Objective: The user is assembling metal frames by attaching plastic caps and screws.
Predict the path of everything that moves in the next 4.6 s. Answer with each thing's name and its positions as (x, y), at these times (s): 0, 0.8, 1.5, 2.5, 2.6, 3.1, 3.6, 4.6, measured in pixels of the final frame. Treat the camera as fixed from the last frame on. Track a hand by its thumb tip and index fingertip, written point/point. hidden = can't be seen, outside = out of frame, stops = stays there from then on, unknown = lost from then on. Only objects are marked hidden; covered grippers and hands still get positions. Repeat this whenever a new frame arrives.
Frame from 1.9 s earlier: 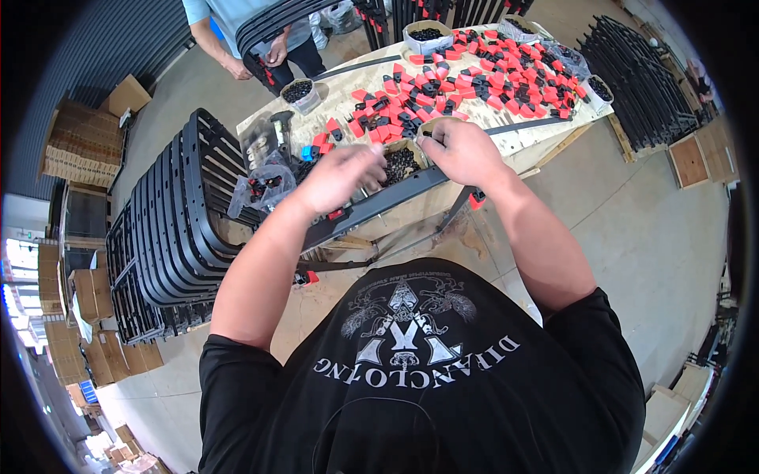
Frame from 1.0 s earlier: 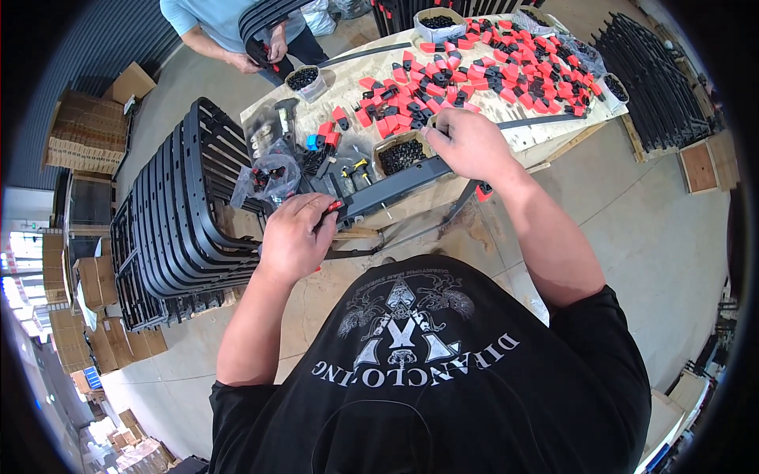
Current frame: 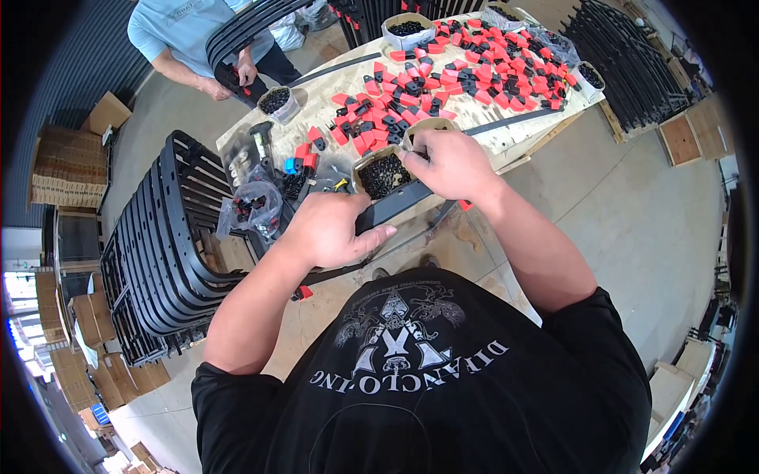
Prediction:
black metal frame with red clips: (389, 207) (379, 204) (401, 226) (383, 237) (385, 235) (382, 233) (397, 243) (383, 229)
left hand: (388, 233)/(358, 220) (388, 226)/(368, 200) (407, 256)/(369, 231) (338, 261)/(345, 260) (339, 261)/(345, 259) (339, 256)/(347, 251) (318, 286)/(323, 256) (314, 270)/(313, 240)
right hand: (409, 158)/(425, 158) (405, 150)/(420, 150) (416, 174)/(436, 170) (420, 176)/(438, 173) (421, 175)/(438, 173) (407, 177)/(423, 166) (278, 311)/(272, 269) (282, 279)/(276, 244)

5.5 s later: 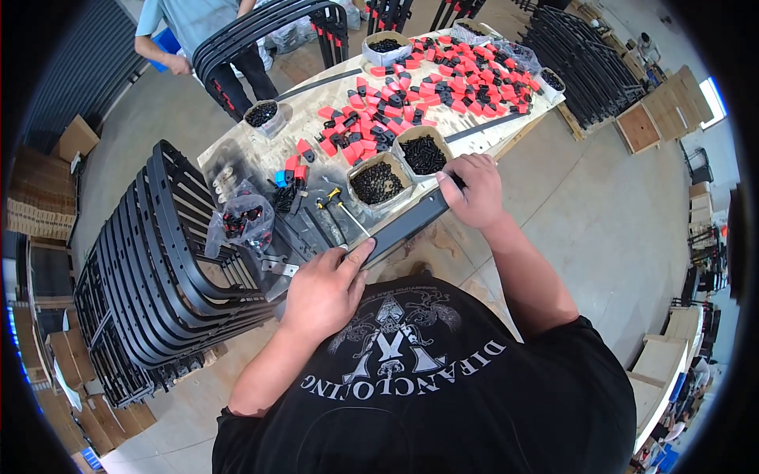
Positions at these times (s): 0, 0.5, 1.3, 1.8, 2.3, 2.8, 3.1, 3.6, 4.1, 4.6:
black metal frame with red clips: (403, 228) (367, 253) (489, 169) (527, 131) (522, 120) (525, 127) (520, 126) (513, 115) (512, 126) (512, 126)
left hand: (361, 279)/(368, 242) (338, 289)/(321, 257) (530, 181)/(551, 147) (579, 113)/(588, 91) (574, 113)/(579, 87) (576, 110)/(583, 97) (567, 98)/(571, 84) (540, 104)/(530, 79) (343, 341)/(341, 345) (302, 340)/(304, 339)
right hand: (443, 177)/(451, 177) (460, 177)/(468, 177) (598, 118)/(595, 127) (574, 262)/(573, 268) (533, 344)/(528, 349) (537, 315)/(533, 320) (525, 355)/(518, 361) (545, 321)/(541, 326) (540, 257)/(540, 260) (484, 223)/(485, 222)

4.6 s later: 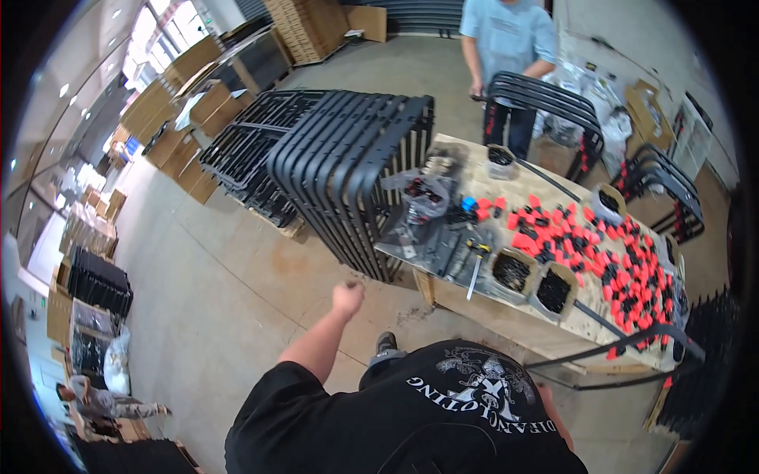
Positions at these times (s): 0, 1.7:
plain black metal frame: (296, 190) (249, 255)
left hand: (360, 286)/(361, 289) (288, 280)/(293, 292)
right hand: (532, 385)/(533, 386) (478, 336)/(484, 338)

